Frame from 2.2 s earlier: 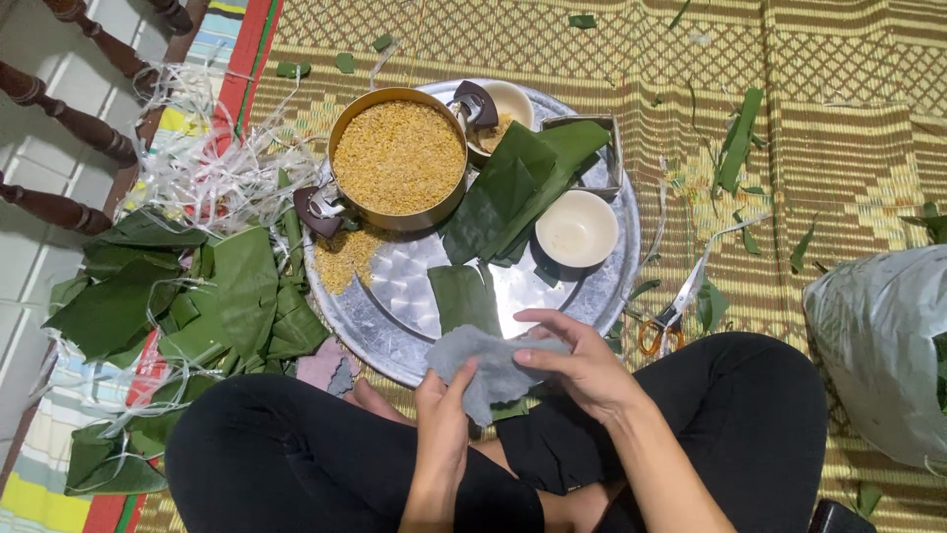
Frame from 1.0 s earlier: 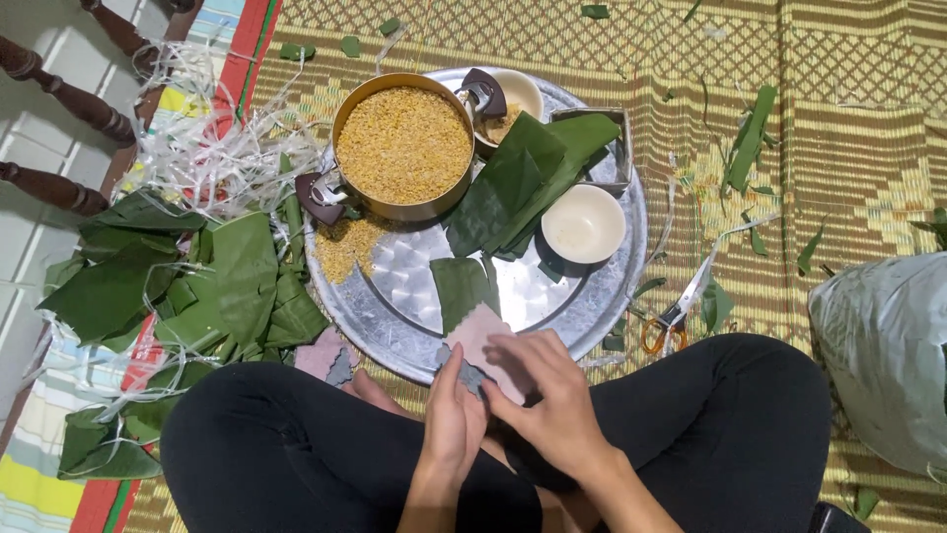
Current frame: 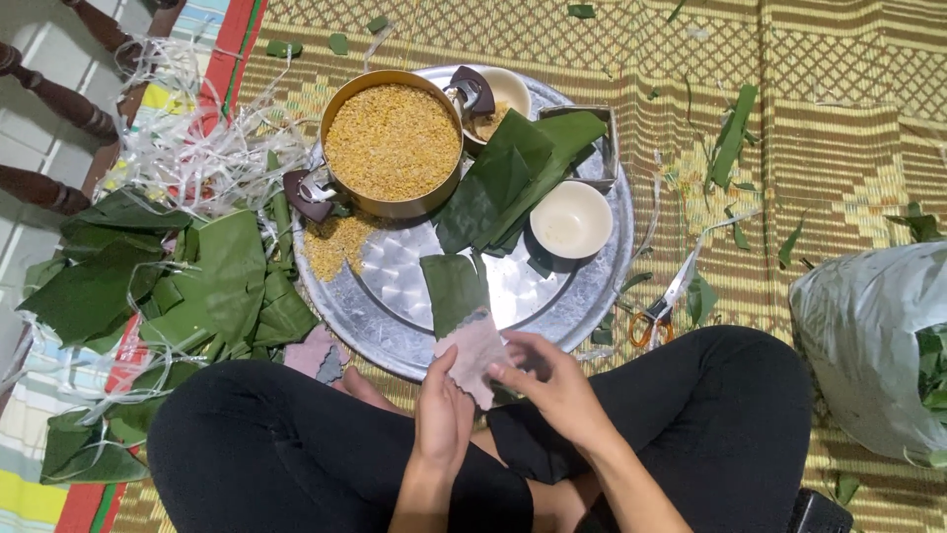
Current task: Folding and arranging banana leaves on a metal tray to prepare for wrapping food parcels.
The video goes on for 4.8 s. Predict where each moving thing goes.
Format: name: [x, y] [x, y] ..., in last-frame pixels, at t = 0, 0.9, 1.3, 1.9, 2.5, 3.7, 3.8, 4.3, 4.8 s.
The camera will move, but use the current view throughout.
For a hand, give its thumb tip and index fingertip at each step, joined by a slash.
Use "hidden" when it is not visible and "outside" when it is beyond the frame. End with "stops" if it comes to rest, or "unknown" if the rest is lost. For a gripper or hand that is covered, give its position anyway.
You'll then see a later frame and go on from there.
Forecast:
pink and grey cloth: [475, 354] [541, 334] [467, 319] [432, 261] [460, 316] [544, 288] [547, 263] [492, 300] [513, 284]
banana leaf strip: [454, 292] [468, 329] [448, 292] [447, 344] [444, 288] [491, 355] [491, 362] [483, 347] [492, 337]
left hand: [448, 354]/[479, 331] [496, 376]/[479, 351] [518, 419]/[480, 368] [494, 411]/[478, 367] [499, 409]/[481, 366] [527, 478]/[487, 447] [489, 468]/[472, 432] [530, 430]/[490, 379] [529, 411]/[486, 376]
right hand: [496, 374]/[508, 340] [553, 329]/[550, 314] [455, 364]/[451, 324] [431, 300]/[424, 263] [465, 352]/[452, 321] [562, 294]/[550, 270] [570, 294]/[560, 267] [483, 355]/[493, 306] [539, 296]/[526, 277]

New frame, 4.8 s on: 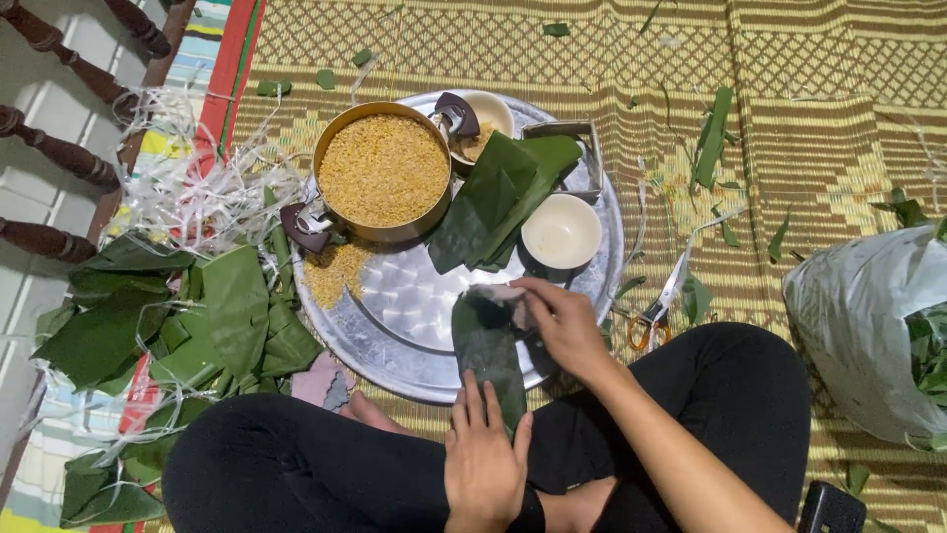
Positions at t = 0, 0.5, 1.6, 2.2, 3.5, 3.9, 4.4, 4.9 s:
pink and grey cloth: [506, 299] [598, 303] [578, 313] [476, 351] [462, 296] [472, 343] [471, 302] [558, 307]
banana leaf strip: [488, 352] [491, 366] [496, 347] [484, 312] [462, 360] [471, 313] [470, 355] [487, 351]
left hand: [531, 424]/[486, 391] [472, 352]/[494, 319] [476, 374]/[470, 370] [506, 432]/[477, 395] [502, 436]/[473, 393] [491, 444]/[470, 394] [508, 435]/[471, 382] [490, 425]/[480, 385]
right hand: [532, 310]/[518, 291] [625, 309]/[621, 292] [602, 316]/[594, 301] [476, 393]/[469, 357] [478, 330]/[455, 298] [491, 380]/[467, 345] [510, 329]/[483, 295] [583, 311]/[573, 298]

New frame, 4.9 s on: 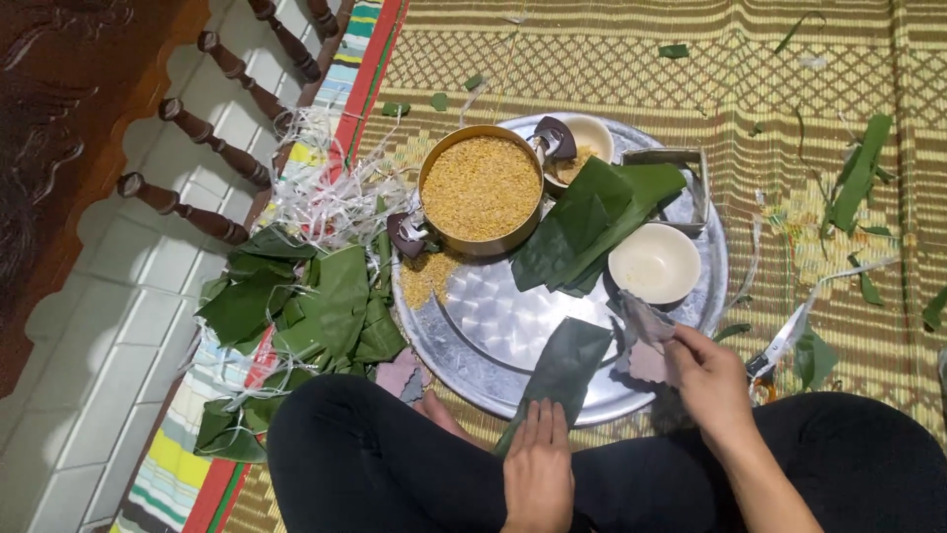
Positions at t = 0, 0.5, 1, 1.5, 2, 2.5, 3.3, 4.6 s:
pink and grey cloth: [645, 339] [702, 325] [692, 326] [670, 334] [671, 333] [678, 333] [672, 339] [659, 343]
banana leaf strip: [564, 373] [561, 253] [543, 241] [558, 237] [544, 244] stops
banana leaf strip: [340, 299] [340, 299] [340, 299] [340, 299] [340, 299] [340, 299] [329, 276] [489, 331]
left hand: [558, 449]/[553, 407] [539, 288]/[519, 228] [544, 304]/[531, 269] [533, 251]/[532, 249] [558, 266]/[561, 266] [511, 228]/[499, 201] [319, 265]/[319, 267] [478, 379]/[479, 368]
right hand: [674, 348]/[665, 332] [729, 336]/[725, 318] [717, 338]/[712, 324] [699, 341]/[693, 326] [698, 340]/[693, 327] [707, 341]/[699, 330] [701, 344]/[695, 332] [688, 347]/[675, 336]

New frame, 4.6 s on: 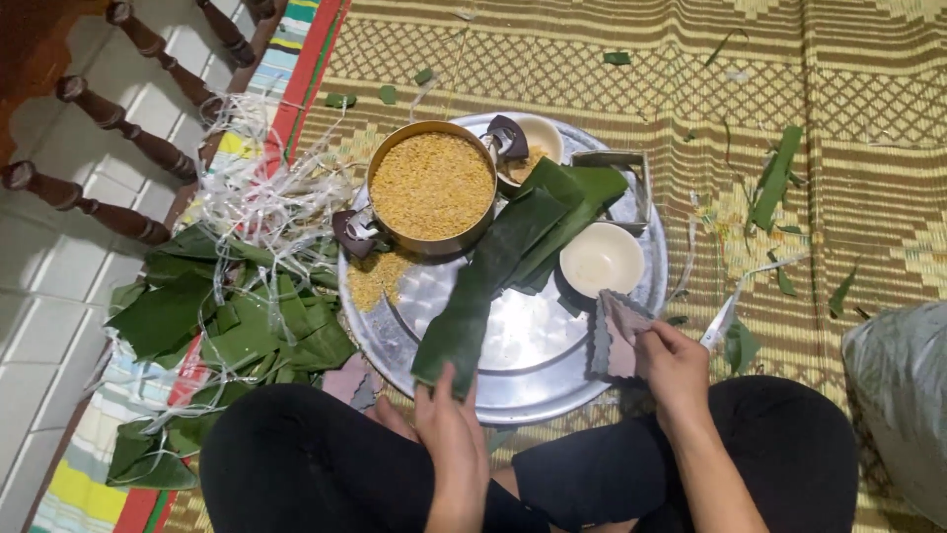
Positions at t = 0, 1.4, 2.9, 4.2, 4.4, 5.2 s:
pink and grey cloth: [620, 335] [457, 311] [427, 322] [495, 392] [500, 397] [601, 356]
banana leaf strip: [457, 326] [493, 366] [478, 395] [483, 348] [488, 351] [514, 394]
left hand: [446, 374]/[447, 364] [521, 442]/[517, 402] [554, 473]/[535, 427] [547, 462]/[533, 430] [546, 460]/[537, 436] [490, 402]/[494, 350]
right hand: [647, 338]/[634, 327] [497, 326]/[471, 301] [457, 347]/[427, 316] [522, 419]/[495, 390] [527, 422]/[501, 392] [623, 359]/[609, 341]

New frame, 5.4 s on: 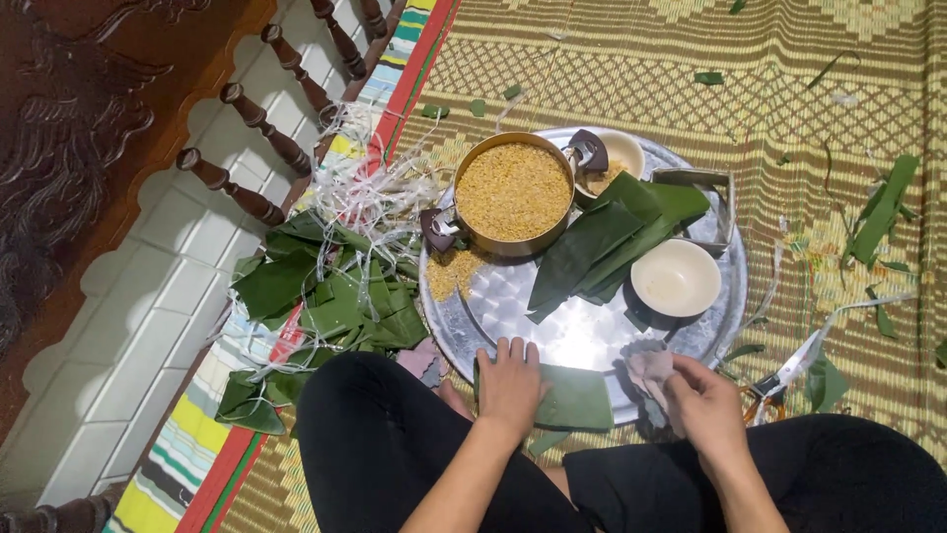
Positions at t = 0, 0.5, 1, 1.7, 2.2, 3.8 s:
pink and grey cloth: [650, 378] [641, 368] [544, 359] [550, 356] [556, 340] [569, 361]
banana leaf strip: [556, 394] [552, 362] [537, 373] [532, 371] [534, 382] [541, 371]
left hand: [546, 385]/[527, 352] [539, 383]/[519, 351] [573, 444]/[548, 390] [571, 448]/[545, 391] [562, 463]/[544, 402] [566, 457]/[545, 394]
right hand: [670, 381]/[659, 361] [659, 379]/[654, 355] [554, 371]/[550, 364] [562, 362]/[554, 346] [566, 349]/[568, 336] [571, 362]/[585, 365]

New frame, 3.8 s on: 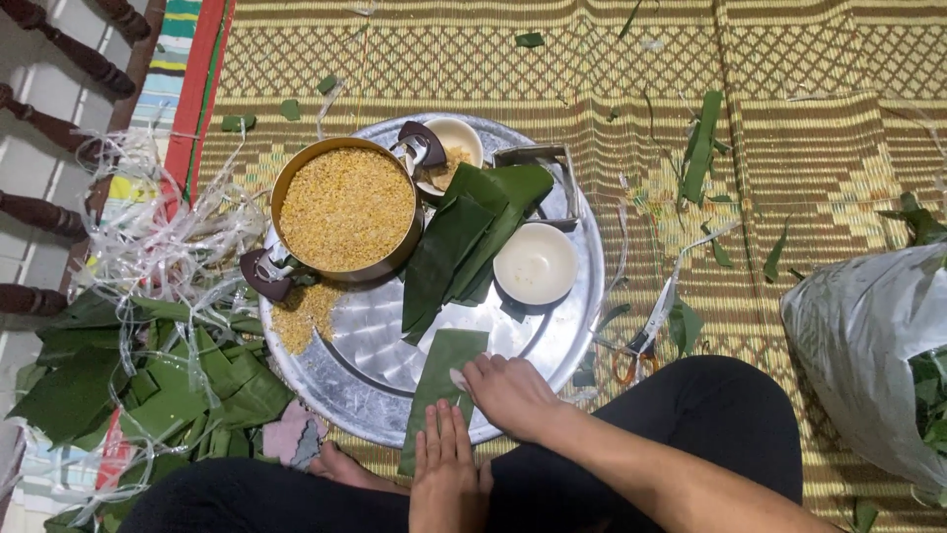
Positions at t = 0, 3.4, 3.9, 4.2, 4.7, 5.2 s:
pink and grey cloth: [460, 379] [465, 353] [436, 371] [443, 350] [447, 340] [456, 354]
banana leaf strip: [442, 388] [425, 414] [418, 397] [429, 396] [434, 392] [439, 392]
right hand: [462, 381]/[478, 378] [465, 354]/[477, 353] [439, 371]/[451, 367] [439, 354]/[454, 345] [446, 350]/[462, 344] [458, 356]/[475, 352]

